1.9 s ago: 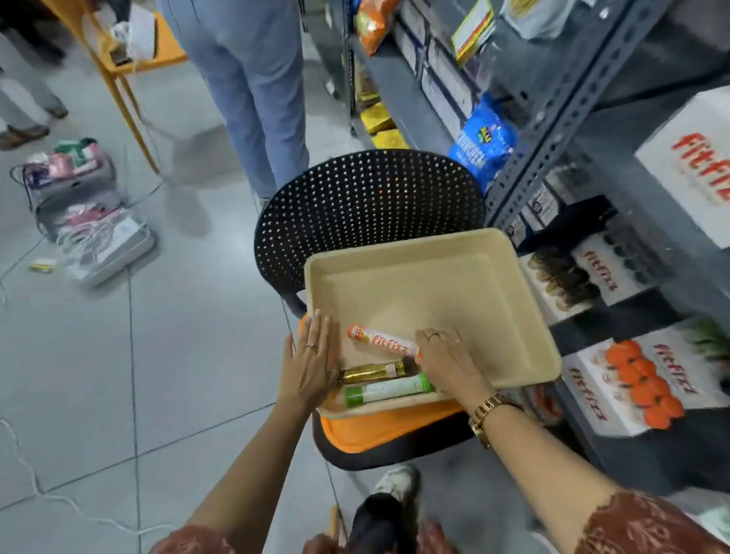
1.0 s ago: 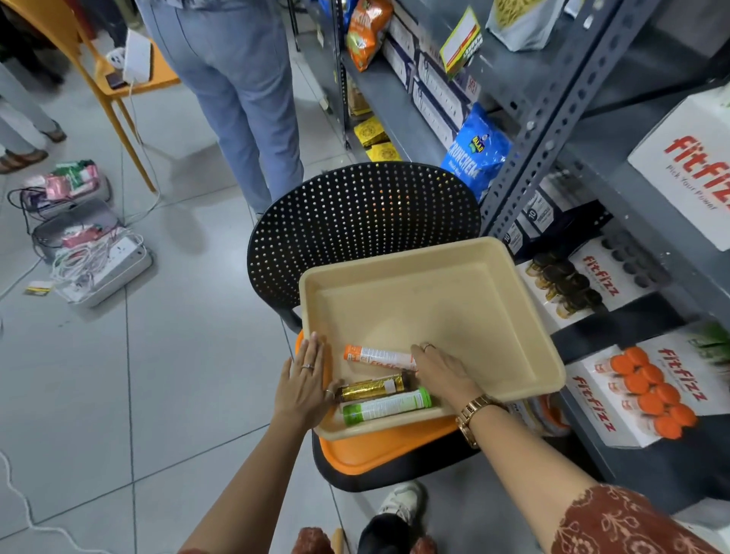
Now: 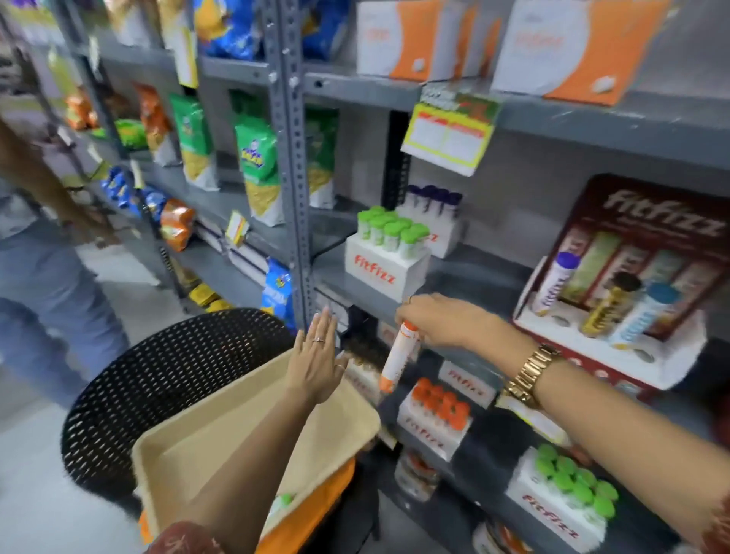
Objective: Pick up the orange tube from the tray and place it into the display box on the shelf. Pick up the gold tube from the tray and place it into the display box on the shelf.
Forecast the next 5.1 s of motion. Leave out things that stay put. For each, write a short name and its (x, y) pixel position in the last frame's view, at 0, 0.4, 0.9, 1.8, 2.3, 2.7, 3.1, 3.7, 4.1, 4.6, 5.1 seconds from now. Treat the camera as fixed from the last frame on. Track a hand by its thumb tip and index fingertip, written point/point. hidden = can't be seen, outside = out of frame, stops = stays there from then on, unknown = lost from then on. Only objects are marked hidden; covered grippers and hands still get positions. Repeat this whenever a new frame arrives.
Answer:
white tube with orange cap: (398, 356) (538, 325) (607, 326) (685, 326) (674, 325) (671, 329) (677, 329) stops
gold tube with black cap: (235, 519) (235, 519) (235, 519) (235, 519) (235, 519) (235, 519) (235, 519) (235, 519) (235, 519) (229, 523) (267, 423)
left hand: (355, 347)/(336, 313) (472, 332)/(463, 293) (506, 364)/(495, 336) (507, 366)/(496, 336) (506, 366)/(496, 336) (506, 367)/(496, 337) (449, 369)/(432, 334) (231, 475)/(212, 441) (190, 537)/(168, 500) (195, 533)/(167, 502) (225, 474)/(193, 441)
right hand: (426, 325)/(413, 324) (578, 305)/(548, 304) (617, 306)/(607, 302) (691, 315)/(699, 290) (685, 317)/(688, 291) (674, 326)/(679, 287) (555, 305)/(550, 280) (311, 399)/(297, 388) (268, 475)/(264, 472) (273, 480)/(260, 486) (296, 395)/(292, 394)

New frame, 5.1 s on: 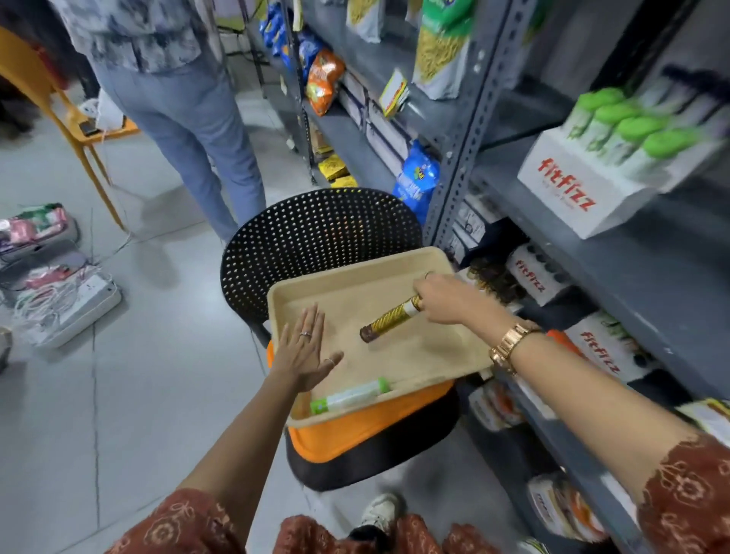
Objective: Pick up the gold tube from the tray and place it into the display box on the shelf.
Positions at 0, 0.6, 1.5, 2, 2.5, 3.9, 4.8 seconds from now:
gold tube with black cap: (391, 319) outside outside outside outside outside outside
left hand: (345, 348)/(320, 307) (599, 353)/(588, 278) (726, 366)/(720, 317) (729, 368)/(720, 317) outside outside outside
right hand: (426, 302)/(421, 299) outside outside outside outside unknown

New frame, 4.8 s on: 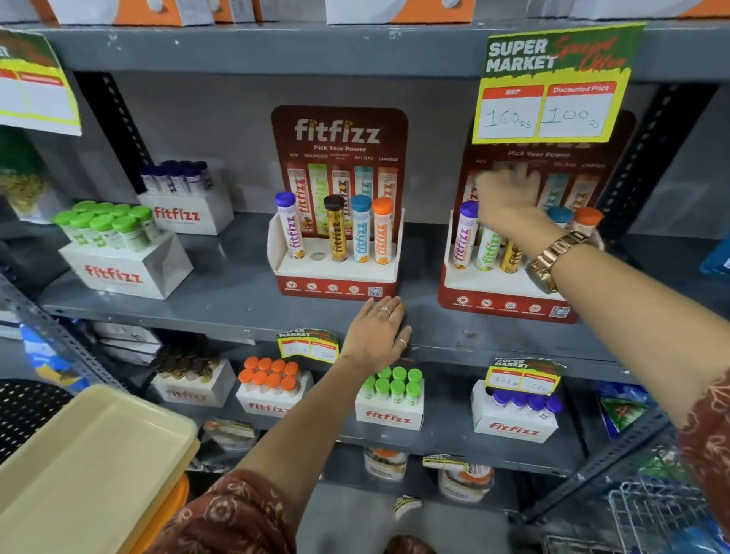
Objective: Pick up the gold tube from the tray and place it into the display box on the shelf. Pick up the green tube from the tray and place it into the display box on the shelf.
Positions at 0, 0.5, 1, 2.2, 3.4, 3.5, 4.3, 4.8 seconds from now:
white tube with green cap: hidden hidden outside outside (247, 233) (262, 225) (298, 225) (292, 216)
left hand: (410, 322)/(404, 297) (212, 378)/(210, 378) outside outside (249, 305)/(231, 269) (261, 304)/(246, 269) (278, 310)/(264, 286) (279, 310)/(266, 286)
right hand: (497, 205)/(488, 185) (289, 277)/(274, 269) (72, 445)/(58, 445) (54, 548)/outside (276, 213)/(257, 206) (290, 209)/(270, 196) (295, 213)/(304, 188) (288, 206)/(309, 191)

